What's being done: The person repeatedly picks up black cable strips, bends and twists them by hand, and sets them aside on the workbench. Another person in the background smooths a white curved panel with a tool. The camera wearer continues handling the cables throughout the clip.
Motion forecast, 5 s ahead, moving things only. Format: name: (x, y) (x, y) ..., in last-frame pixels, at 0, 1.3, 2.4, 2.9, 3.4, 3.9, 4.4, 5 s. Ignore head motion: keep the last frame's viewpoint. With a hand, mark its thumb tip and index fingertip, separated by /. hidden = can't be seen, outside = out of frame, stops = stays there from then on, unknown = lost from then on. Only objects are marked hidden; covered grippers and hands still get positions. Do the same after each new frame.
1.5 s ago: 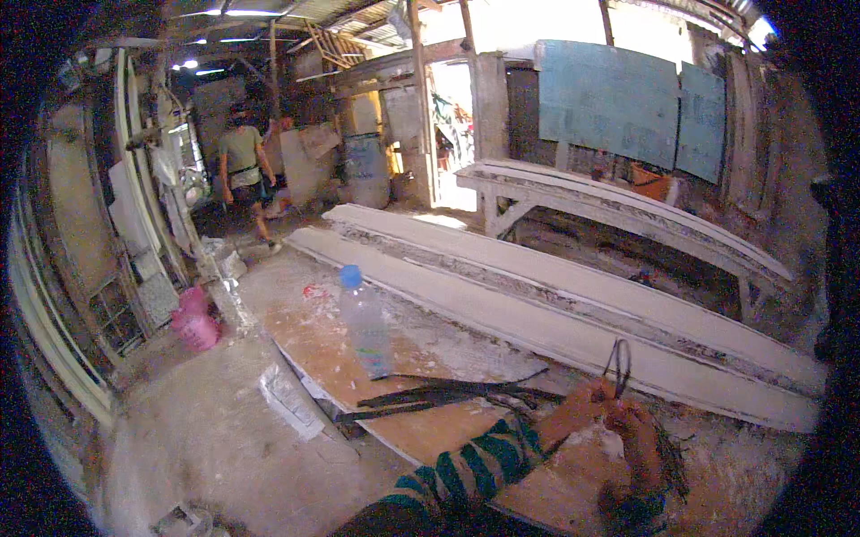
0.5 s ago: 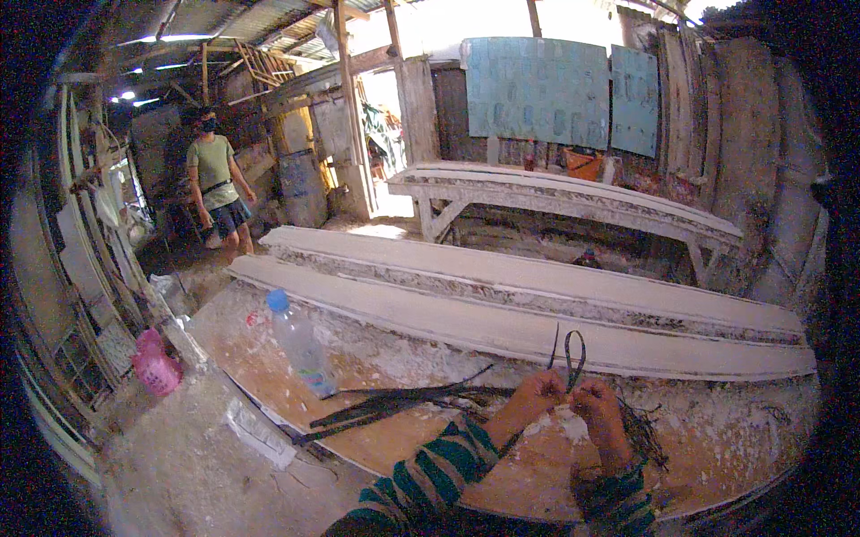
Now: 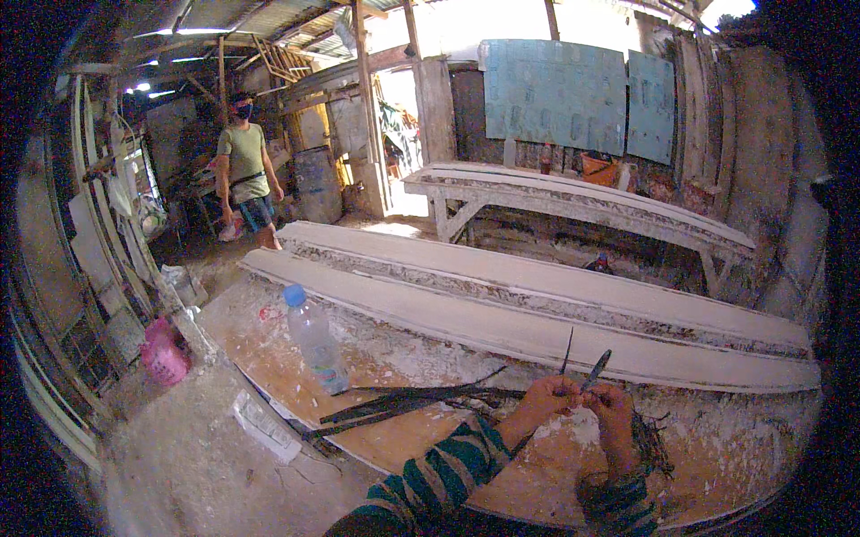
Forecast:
thin black tying strand: (597, 368) (580, 397) stops
left hand: (579, 399)/(576, 394) (578, 402)/(579, 402) (573, 403)/(570, 392) (577, 404)/(573, 391) (574, 396)/(567, 377) (572, 400)/(568, 375) (568, 399)/(566, 372) (570, 397)/(568, 392)

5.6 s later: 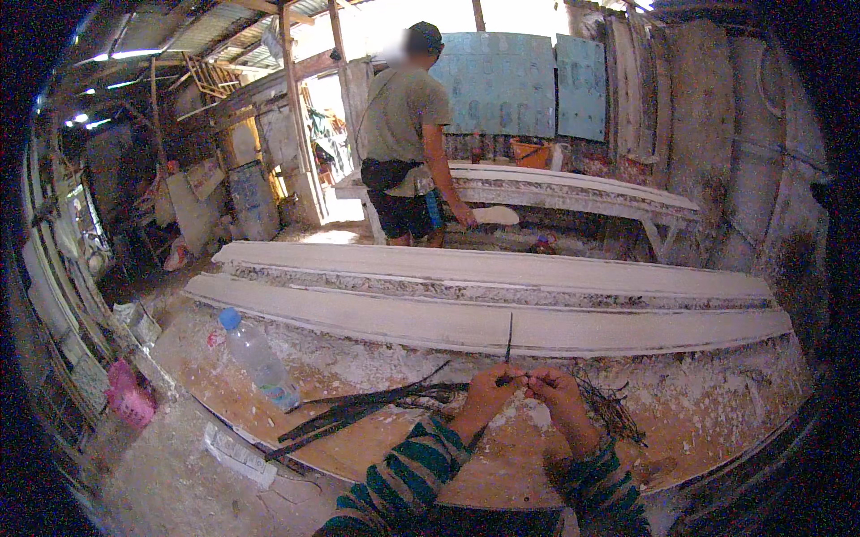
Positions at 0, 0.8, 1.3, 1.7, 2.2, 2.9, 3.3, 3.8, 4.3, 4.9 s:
thin black tying strand: (527, 376) (519, 382) (516, 388) (517, 381) (533, 378) (522, 372) (522, 380) (541, 392) (525, 374) (506, 401)
left hand: (523, 380)/(520, 374) (515, 382)/(511, 380) (505, 371)/(501, 368) (507, 370)/(503, 368) (526, 392)/(530, 370) (500, 371)/(492, 372) (503, 367)/(500, 370) (532, 410)/(522, 408) (495, 364)/(490, 364) (488, 365)/(488, 362)
right hand: (532, 381)/(529, 380) (524, 389)/(534, 386) (519, 391)/(531, 390) (519, 394)/(522, 388) (534, 379)/(537, 377) (552, 380)/(548, 374) (540, 384)/(538, 379) (556, 370)/(556, 357) (542, 377)/(549, 371) (512, 417)/(507, 407)

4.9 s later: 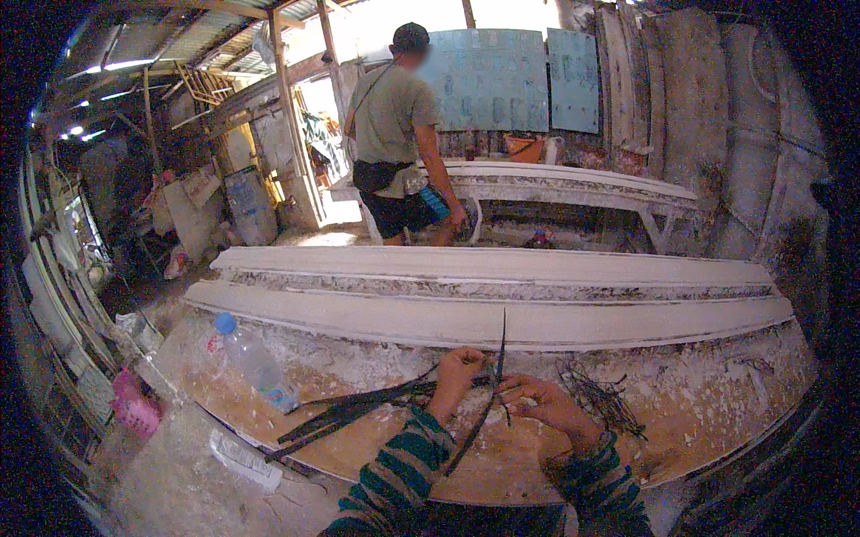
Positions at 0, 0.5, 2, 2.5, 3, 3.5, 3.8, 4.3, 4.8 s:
thin black tying strand: (503, 397) (515, 378) (504, 396) (536, 385) (519, 369) (501, 397) (512, 380) (537, 386) (520, 366)
left hand: (484, 361)/(484, 359) (499, 375)/(500, 370) (486, 354)/(486, 353) (522, 409)/(517, 402) (493, 359)/(489, 359) (484, 353)/(480, 354) (501, 374)/(497, 369) (522, 415)/(516, 409) (494, 363)/(488, 367)
right hand: (508, 413)/(503, 403) (524, 389)/(532, 388) (511, 404)/(510, 398) (552, 361)/(559, 362) (540, 373)/(541, 368) (507, 415)/(499, 405) (517, 397)/(524, 392) (553, 367)/(557, 365) (543, 366)/(545, 362)

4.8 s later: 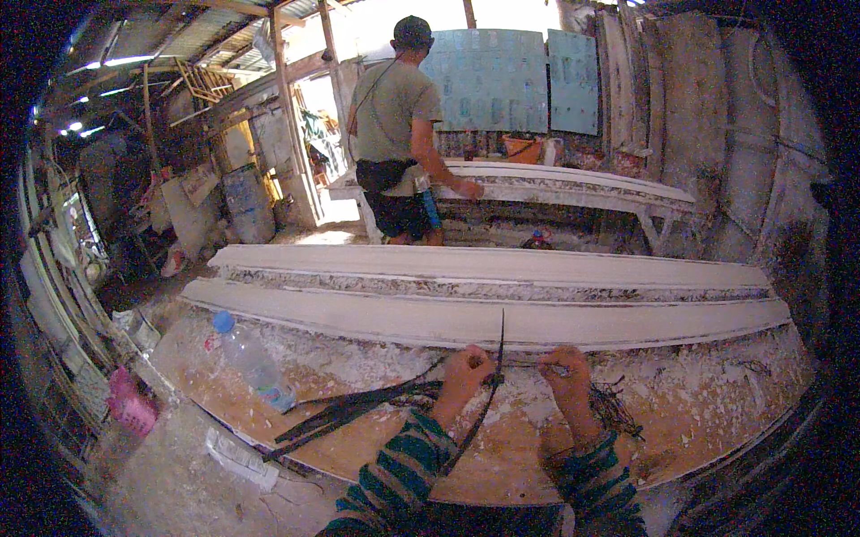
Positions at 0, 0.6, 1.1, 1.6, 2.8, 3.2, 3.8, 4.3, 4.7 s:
thin black tying strand: (519, 367) (504, 398) (527, 380) (529, 365) (528, 384) (541, 388) (505, 387) (512, 385) (541, 388)
left hand: (493, 363)/(486, 367) (484, 357)/(484, 355) (513, 396)/(509, 393) (514, 387)/(507, 387) (514, 394)/(510, 388) (531, 413)/(528, 407) (483, 355)/(482, 358) (498, 373)/(497, 370) (529, 412)/(527, 407)
right hand: (542, 367)/(544, 363) (508, 409)/(504, 402) (541, 373)/(546, 371) (547, 363)/(547, 354) (540, 374)/(549, 372) (550, 364)/(561, 359) (512, 399)/(510, 394) (520, 394)/(527, 390) (550, 367)/(554, 360)

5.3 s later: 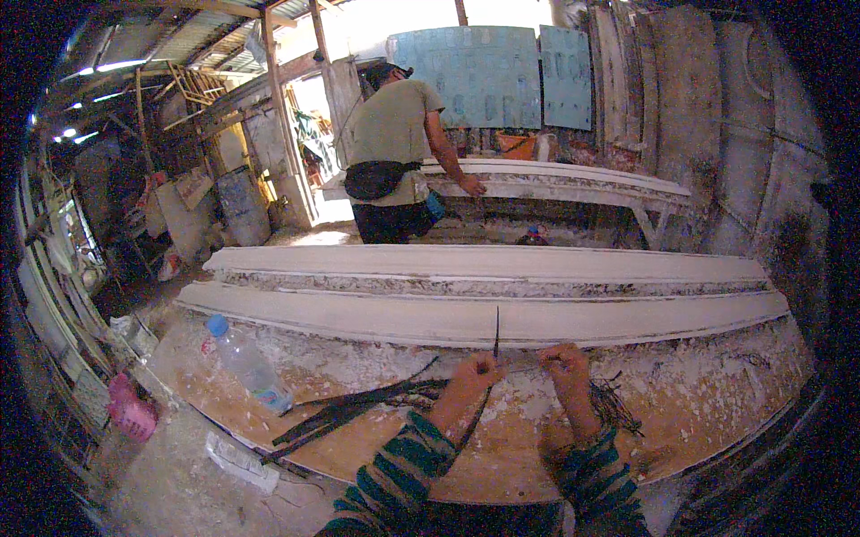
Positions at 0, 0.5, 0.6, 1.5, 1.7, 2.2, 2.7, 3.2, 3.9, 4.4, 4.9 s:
thin black tying strand: (520, 362) (491, 392) (491, 391) (530, 381) (523, 369) (493, 387) (504, 386) (531, 382) (537, 383) (510, 371) (517, 395)
left hand: (504, 370)/(494, 374) (475, 353)/(473, 354) (480, 361)/(480, 359) (525, 405)/(518, 406) (514, 389)/(505, 392) (475, 352)/(474, 355) (491, 367)/(491, 362) (516, 396)/(515, 391) (528, 410)/(526, 411) (475, 351)/(475, 354) (476, 351)/(471, 355)
right hand: (540, 359)/(542, 354) (493, 416)/(487, 404) (496, 416)/(490, 402) (538, 362)/(537, 353) (539, 361)/(543, 355) (499, 410)/(494, 403) (510, 399)/(509, 394) (541, 362)/(548, 361) (541, 361)/(545, 355) (527, 377)/(531, 377) (518, 399)/(522, 398)

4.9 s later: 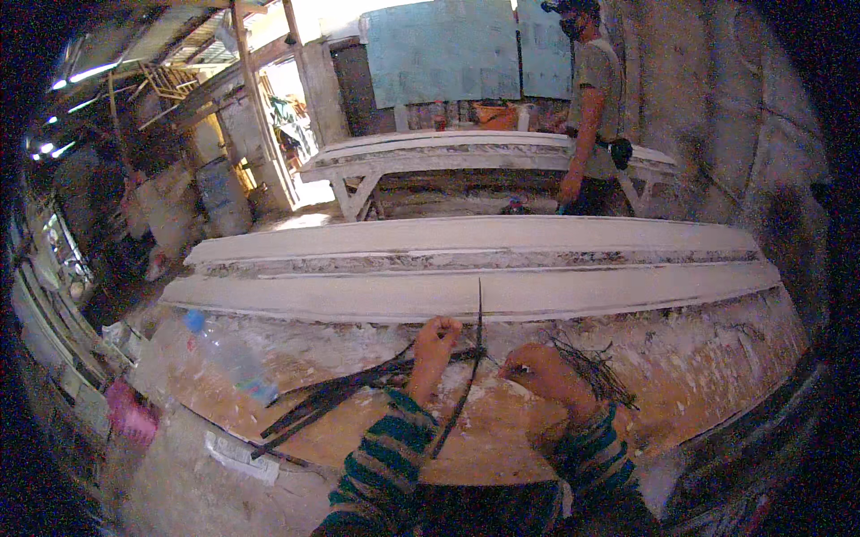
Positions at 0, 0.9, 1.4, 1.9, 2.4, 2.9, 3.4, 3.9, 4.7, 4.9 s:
long flat black strip: (474, 368) (474, 361) (488, 366) (471, 341) (473, 329) (492, 330) (536, 320) (478, 271) (480, 286) (472, 288)
thin black tying strand: (505, 371) (559, 332) hidden hidden hidden hidden hidden hidden hidden hidden
left hand: (461, 326)/(456, 331) (482, 364)/(485, 344) (506, 371)/(505, 364) (483, 346)/(485, 340) (469, 333)/(471, 327) (465, 341)/(465, 332) (473, 347)/(473, 339) (487, 339)/(491, 342) (499, 349)/(504, 346) (501, 351)/(506, 347)
right hand: (506, 375)/(510, 373) (562, 328)/(561, 319) (520, 350)/(515, 338) (539, 339)/(539, 339) (575, 313)/(570, 314) (613, 298)/(604, 297) (634, 300)/(631, 287) (522, 337)/(518, 331) (514, 354)/(511, 349) (511, 355)/(510, 349)

